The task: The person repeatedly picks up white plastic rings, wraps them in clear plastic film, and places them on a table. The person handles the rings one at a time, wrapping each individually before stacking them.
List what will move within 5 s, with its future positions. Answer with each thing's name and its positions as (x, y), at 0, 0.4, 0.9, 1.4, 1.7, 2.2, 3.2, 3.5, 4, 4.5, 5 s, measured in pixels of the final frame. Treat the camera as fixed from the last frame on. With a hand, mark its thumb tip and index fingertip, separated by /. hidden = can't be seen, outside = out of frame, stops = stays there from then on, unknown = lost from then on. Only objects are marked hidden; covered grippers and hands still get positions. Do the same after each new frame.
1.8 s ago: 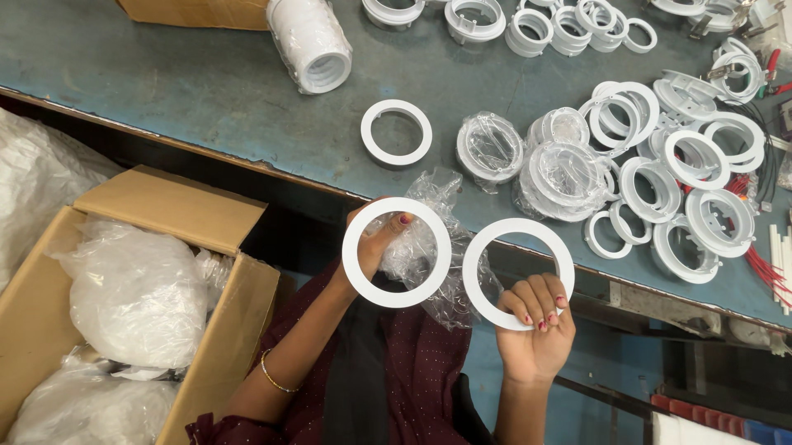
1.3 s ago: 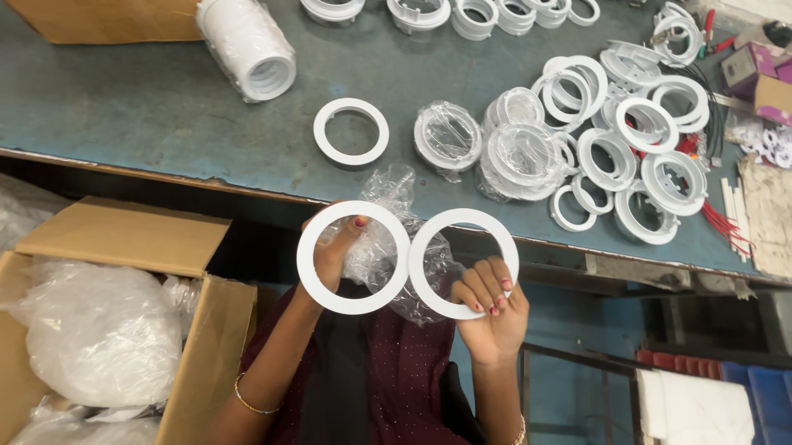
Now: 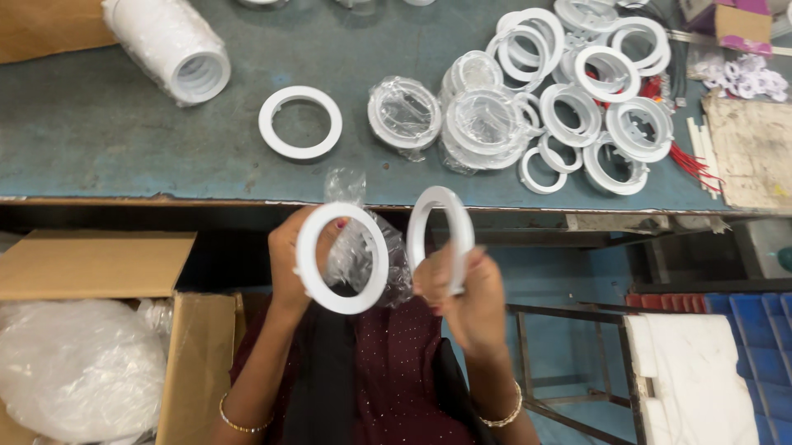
white plastic ring: (342, 258) (350, 259) (558, 44) (534, 63) (527, 73) stops
white plastic ring: (439, 241) (369, 258) (575, 40) (540, 53) (535, 61) stops
crumpled clear plastic film: (361, 247) (323, 218) (328, 261) (328, 250) (316, 246) (345, 265) (386, 322) (379, 340) (363, 338) (390, 332) (393, 326)
white plastic ring: (484, 125) (484, 125) (484, 125) (484, 125) (483, 127) (502, 107) (397, 239) (395, 260) (417, 238) (424, 219) (402, 221)
white plastic ring: (485, 119) (485, 119) (485, 119) (485, 119) (486, 120) (512, 101) (406, 237) (405, 262) (426, 244) (435, 221) (410, 220)
clear plastic wrapper: (484, 122) (484, 122) (484, 122) (484, 122) (484, 124) (505, 107) (401, 236) (399, 258) (420, 239) (428, 219) (404, 219)
left hand: (344, 221)/(340, 210) (353, 241)/(341, 213) (310, 227)/(297, 234) (287, 229)/(274, 233) (269, 220)/(257, 195) (303, 208)/(300, 199) (392, 269)/(390, 250) (385, 258)/(385, 270) (370, 243)/(372, 248) (405, 269)/(411, 245) (394, 261)/(395, 241)
right hand: (469, 258)/(436, 276) (345, 307)/(357, 280) (528, 86)/(548, 65) (534, 100)/(534, 80) (482, 163)/(491, 135) (519, 134)/(528, 123) (418, 237)/(428, 203) (419, 227)/(418, 219) (459, 219)/(464, 217) (454, 211)/(461, 196) (434, 228)/(434, 207)

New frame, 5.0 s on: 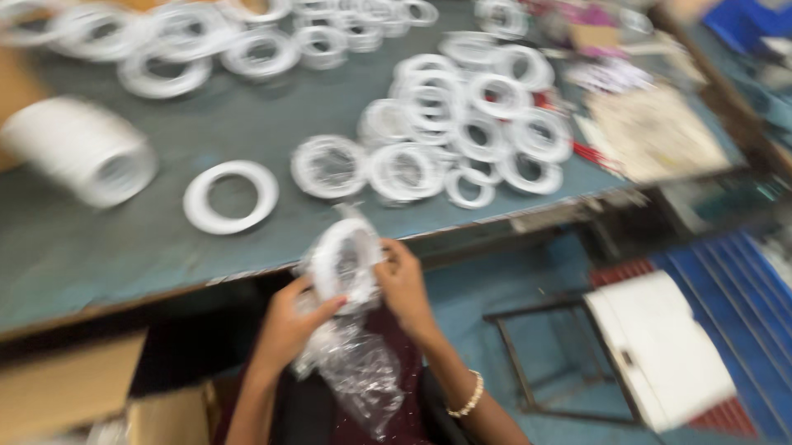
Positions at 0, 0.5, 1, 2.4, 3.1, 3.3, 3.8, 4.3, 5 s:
crumpled clear plastic film: (353, 368) (336, 326) (334, 344) (342, 354) (336, 356) (339, 358) (349, 361) (338, 366) (319, 345)
white plastic ring: (343, 265) (331, 262) (321, 268) (361, 278) (329, 269) (329, 267) (348, 278) (345, 279) (389, 282)
white plastic ring: (350, 262) (338, 260) (334, 262) (372, 274) (345, 266) (345, 262) (361, 273) (355, 272) (398, 278)
clear plastic wrapper: (345, 262) (332, 257) (327, 263) (363, 271) (336, 265) (336, 265) (355, 276) (350, 276) (328, 268)
left hand: (341, 304)/(340, 285) (312, 275)/(303, 263) (317, 286)/(311, 277) (332, 298)/(340, 289) (317, 294)/(322, 287) (316, 287)/(323, 278) (329, 294)/(334, 286) (330, 300)/(336, 287) (280, 271)/(293, 265)
right hand: (376, 264)/(373, 245) (388, 271)/(394, 253) (394, 259)/(392, 250) (433, 233)/(421, 239) (396, 266)/(390, 266) (410, 262)/(396, 269) (405, 277)/(400, 250) (386, 288)/(383, 239) (410, 264)/(399, 257)

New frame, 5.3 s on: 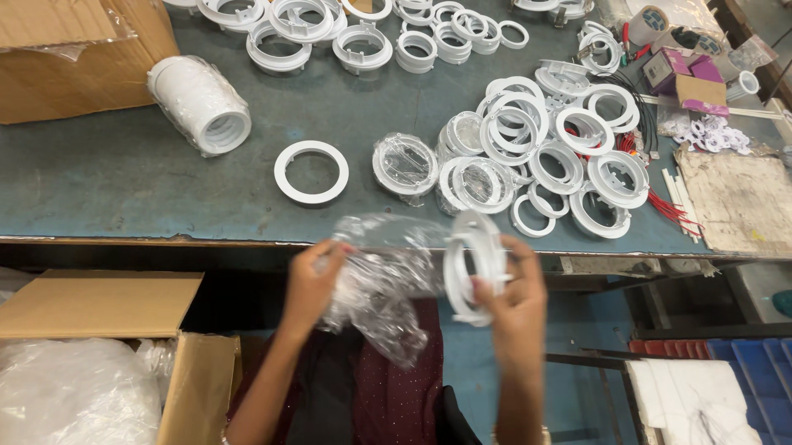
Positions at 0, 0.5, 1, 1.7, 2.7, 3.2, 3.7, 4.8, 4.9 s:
crumpled clear plastic film: (377, 315) (398, 317) (400, 328) (395, 330) (397, 345) (396, 348) (393, 351) (384, 353) (386, 354)
white plastic ring: (469, 269) (362, 287) (348, 293) (344, 311) (344, 306) (336, 312) (326, 312) (314, 315) (313, 317)
white plastic ring: (480, 266) (371, 285) (403, 271) (440, 268) (433, 270) (427, 276) (420, 277) (411, 284) (411, 286)
clear plastic wrapper: (387, 250) (432, 269) (430, 252) (409, 252) (406, 259) (399, 261) (392, 259) stops
left hand: (345, 250)/(354, 252) (385, 279)/(383, 267) (366, 259)/(376, 257) (373, 283)/(376, 274) (373, 273)/(380, 270) (368, 281)/(371, 272) (360, 279)/(365, 271) (349, 283)/(354, 274) (348, 283)/(354, 274)
right hand: (475, 283)/(498, 244) (368, 316)/(364, 286) (429, 292)/(421, 280) (480, 279)/(476, 263) (471, 284)/(465, 265) (467, 288)/(460, 274) (466, 292)/(452, 278) (457, 299)/(438, 275) (456, 300)/(437, 276)

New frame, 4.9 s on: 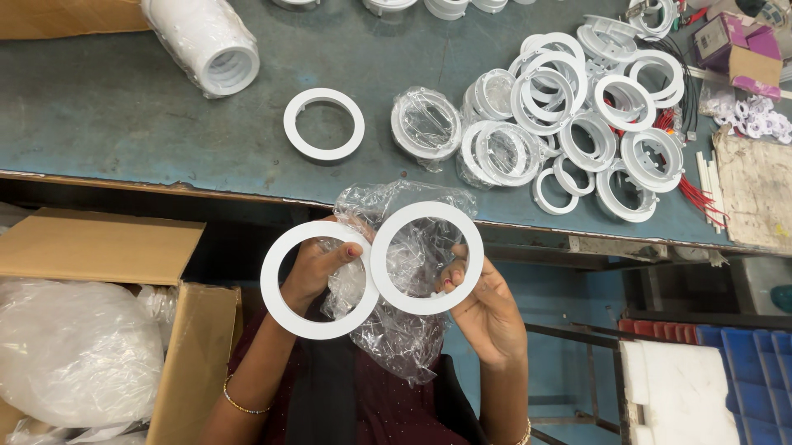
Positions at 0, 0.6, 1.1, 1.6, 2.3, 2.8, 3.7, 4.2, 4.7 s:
crumpled clear plastic film: (394, 324) (382, 324) (370, 320) (356, 306) (304, 277) (283, 260) (279, 241) (334, 240) (395, 266)
white plastic ring: (319, 281) (314, 279) (306, 280) (284, 270) (223, 253) (200, 249) (218, 223) (300, 244) (371, 276)
white plastic ring: (427, 258) (422, 257) (418, 258) (419, 244) (385, 201) (370, 83) outside outside outside
clear plastic wrapper: (406, 225) (391, 222) (386, 223) (367, 213) (299, 190) (279, 181) (292, 151) (365, 172) (443, 212)
left hand: (359, 249)/(364, 239) (351, 246)/(356, 235) (344, 248)/(350, 238) (322, 236)/(328, 227) (251, 215)/(262, 208) (229, 207)/(238, 203) (242, 187)/(252, 183) (328, 206)/(333, 197) (407, 238)/(404, 231)
right hand: (474, 278)/(456, 249) (463, 275)/(445, 251) (464, 268)/(441, 253) (462, 259)/(440, 244) (420, 215)/(404, 201) (391, 92)/(370, 89) outside (358, 271)/(347, 253) (419, 288)/(411, 295)

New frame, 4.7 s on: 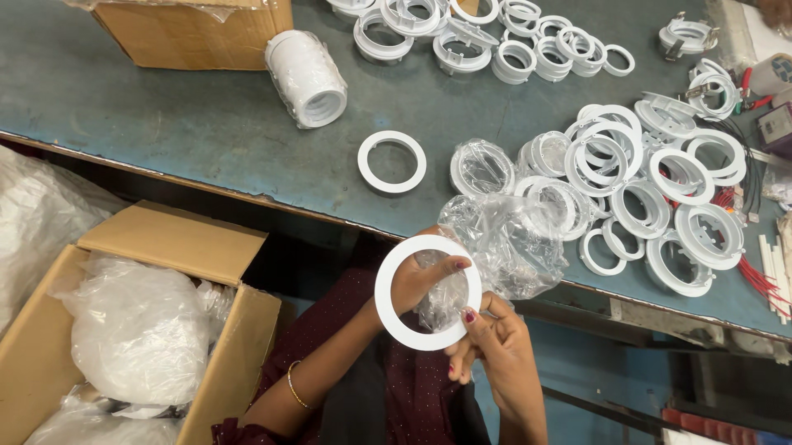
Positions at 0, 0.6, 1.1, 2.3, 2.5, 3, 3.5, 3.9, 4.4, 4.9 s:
crumpled clear plastic film: (452, 287) (431, 309) (425, 312) (401, 340) (399, 339) (391, 342) (384, 347) (384, 354) (385, 349) (375, 337)
white plastic ring: (427, 293) (468, 277) (461, 254) (443, 290) (441, 291) (439, 302) (435, 308) (433, 320) (427, 315) (417, 300)
clear plastic wrapper: (502, 244) (455, 236) (443, 236) (441, 263) (441, 265) (444, 271) (436, 276) (437, 284) (429, 271) (412, 249)
left hand: (467, 262)/(462, 257) (428, 240)/(430, 239) (412, 239)/(420, 242) (397, 275)/(405, 268) (396, 278)/(404, 270) (396, 283)/(408, 274) (394, 285)/(404, 280) (394, 293)/(407, 288) (391, 273)/(396, 276) (376, 250)/(383, 256)
right hand: (471, 311)/(460, 318) (508, 303)/(494, 306) (489, 287)/(475, 287) (523, 296)/(483, 309) (515, 299)/(481, 309) (501, 304)/(485, 312) (491, 304)/(479, 318) (484, 307)/(473, 334) (471, 313)/(462, 333) (453, 305)/(444, 317)

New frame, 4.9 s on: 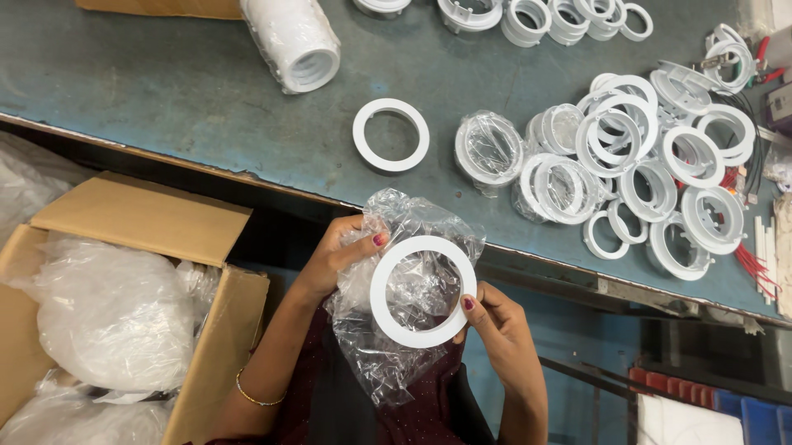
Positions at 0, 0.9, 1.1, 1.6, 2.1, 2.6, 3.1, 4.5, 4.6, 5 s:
crumpled clear plastic film: (381, 334) (301, 289) (287, 275) (292, 261) (308, 237) (354, 245) (402, 325) (427, 337) (422, 333) (423, 320)
white plastic ring: (423, 292) outside outside outside outside stops
clear plastic wrapper: (421, 240) (313, 211) (290, 202) (275, 180) (276, 158) (335, 191) (390, 271) hidden hidden hidden
white rings wrapped in clear film: (489, 148) (489, 148) (489, 148) (489, 148) (494, 144) (486, 160) (438, 253) (436, 246) (435, 245) (442, 244)
left hand: (382, 240)/(389, 246) (263, 217)/(273, 211) (237, 212)/(247, 202) (230, 199)/(227, 192) (263, 209)/(252, 187) (309, 214)/(312, 194) (405, 251)/(414, 245) (443, 298)/(429, 265) (442, 305)/(435, 263) (436, 318)/(441, 277)
right hand: (465, 300)/(453, 312) outside outside outside (460, 181)/(478, 154) (500, 173)/(505, 164) (472, 258)/(453, 239) (446, 276)/(457, 264) (450, 278)/(489, 232) (485, 272)/(483, 229)

